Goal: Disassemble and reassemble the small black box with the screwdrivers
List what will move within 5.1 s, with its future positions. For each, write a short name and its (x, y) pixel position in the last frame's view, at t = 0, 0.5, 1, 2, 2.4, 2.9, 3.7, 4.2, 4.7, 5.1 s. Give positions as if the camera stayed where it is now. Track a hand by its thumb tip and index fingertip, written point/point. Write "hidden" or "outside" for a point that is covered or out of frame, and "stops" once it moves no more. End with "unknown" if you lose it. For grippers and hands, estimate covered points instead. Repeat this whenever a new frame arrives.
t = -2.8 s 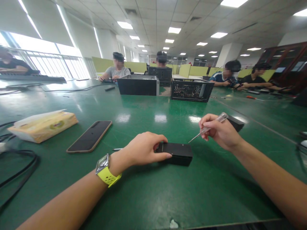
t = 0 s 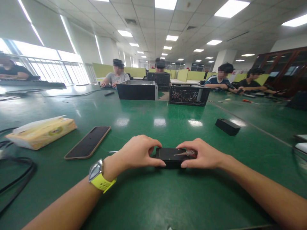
small black box: (172, 158) (189, 135) (203, 122) stops
small black box: (227, 127) (227, 127) (227, 127) (171, 150) (172, 151) (169, 155) stops
small clear-handled screwdriver: (186, 153) (200, 134) (238, 117) (187, 149) (189, 150) (183, 139) (173, 142) (177, 146) stops
orange and black screwdriver: (114, 152) (114, 152) (114, 152) (124, 123) (138, 130) (154, 125) (137, 138) (148, 130) (192, 135) (204, 124)
left hand: (166, 166)/(161, 151) (164, 152)/(160, 138) (161, 152)/(159, 139) (129, 120)/(136, 114) (146, 127)/(145, 113) (155, 138)/(151, 142) (144, 149)/(141, 151) (144, 134)/(146, 133) (170, 154)/(175, 151) (170, 158)/(167, 136)
right hand: (182, 168)/(177, 152) (191, 139)/(194, 135) (226, 119)/(237, 121) (179, 156)/(180, 149) (180, 158)/(177, 147) (185, 138)/(183, 137) (181, 139)/(179, 139) (185, 134)/(183, 136) (185, 139)/(178, 138) (201, 121)/(199, 126)

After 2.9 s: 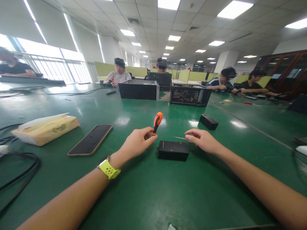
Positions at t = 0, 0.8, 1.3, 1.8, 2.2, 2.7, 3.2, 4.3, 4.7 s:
small black box: (173, 151) (173, 151) (173, 151) (173, 151) (172, 152) (180, 162) stops
small clear-handled screwdriver: (185, 138) (175, 141) (179, 145) stops
orange and black screwdriver: (156, 125) (139, 136) (149, 129) (194, 134) (206, 125) (208, 129) (207, 129) (208, 131) (211, 133)
left hand: (157, 137)/(153, 141) (146, 147)/(142, 149) (146, 133)/(147, 132) (172, 153)/(176, 149) (172, 157)/(168, 135) (174, 166)/(173, 153) (175, 167)/(175, 153) stops
right hand: (186, 137)/(184, 137) (182, 138)/(180, 138) (187, 134)/(184, 135) (187, 139)/(180, 138) (202, 122)/(200, 126) (204, 127)/(202, 133) (202, 128)/(200, 134) (218, 121)/(219, 111) (229, 119)/(219, 114)

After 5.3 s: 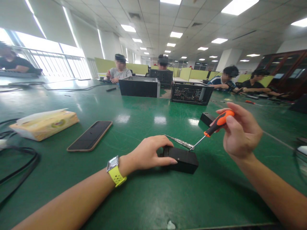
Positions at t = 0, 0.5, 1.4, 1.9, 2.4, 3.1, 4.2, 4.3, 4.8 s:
left hand: (176, 164)/(173, 150) (176, 165)/(174, 149) (176, 164)/(174, 150) (176, 165)/(171, 151) (176, 164)/(173, 150) (176, 163)/(175, 149) (179, 153)/(181, 148) stops
right hand: (227, 118)/(229, 105) (225, 122)/(231, 106) (222, 125)/(232, 108) (226, 124)/(232, 108) (224, 123)/(230, 108) (224, 123)/(233, 107) (218, 122)/(230, 108) stops

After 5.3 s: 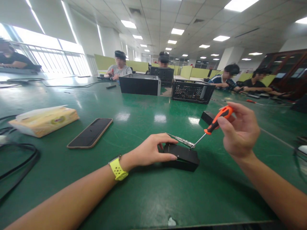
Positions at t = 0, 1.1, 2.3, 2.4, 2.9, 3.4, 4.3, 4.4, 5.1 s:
orange and black screwdriver: (213, 126) (212, 126) (215, 126) (216, 126) (212, 124) (193, 128) (191, 132) (190, 131) (192, 133)
left hand: (178, 160)/(180, 145) (186, 164)/(182, 151) (186, 166)/(183, 150) (186, 167)/(183, 149) (186, 166)/(183, 150) (184, 168)/(183, 149) (184, 169)/(182, 148) (184, 168)/(183, 148) (185, 169)/(184, 151)
right hand: (218, 120)/(230, 104) (219, 121)/(230, 104) (222, 122)/(236, 106) (224, 119)/(235, 106) (220, 117)/(225, 101) (200, 119)/(203, 101) (199, 121)/(199, 107) (197, 115)/(193, 106) (204, 126)/(192, 116)

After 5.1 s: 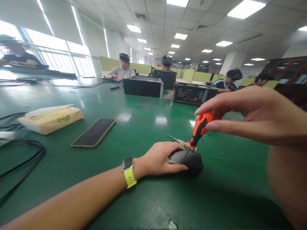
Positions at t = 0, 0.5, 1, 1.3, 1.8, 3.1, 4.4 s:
orange and black screwdriver: (197, 135) (199, 139) (203, 141) (197, 138) (196, 138) (200, 140) (200, 141)
right hand: (209, 129)/(197, 119) (207, 136)/(205, 132) (210, 139)/(210, 134) (211, 134)/(192, 121) (204, 135)/(193, 123) (209, 141)/(202, 130) (214, 144)/(201, 134)

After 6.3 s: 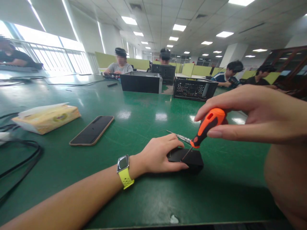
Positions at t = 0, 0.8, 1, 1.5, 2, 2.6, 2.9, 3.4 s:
left hand: (188, 169)/(185, 150) (188, 169)/(187, 150) (189, 172)/(189, 149) (179, 165)/(179, 151) (178, 163)/(177, 153) (177, 164)/(173, 154) (177, 163)/(174, 152) (177, 164)/(174, 151)

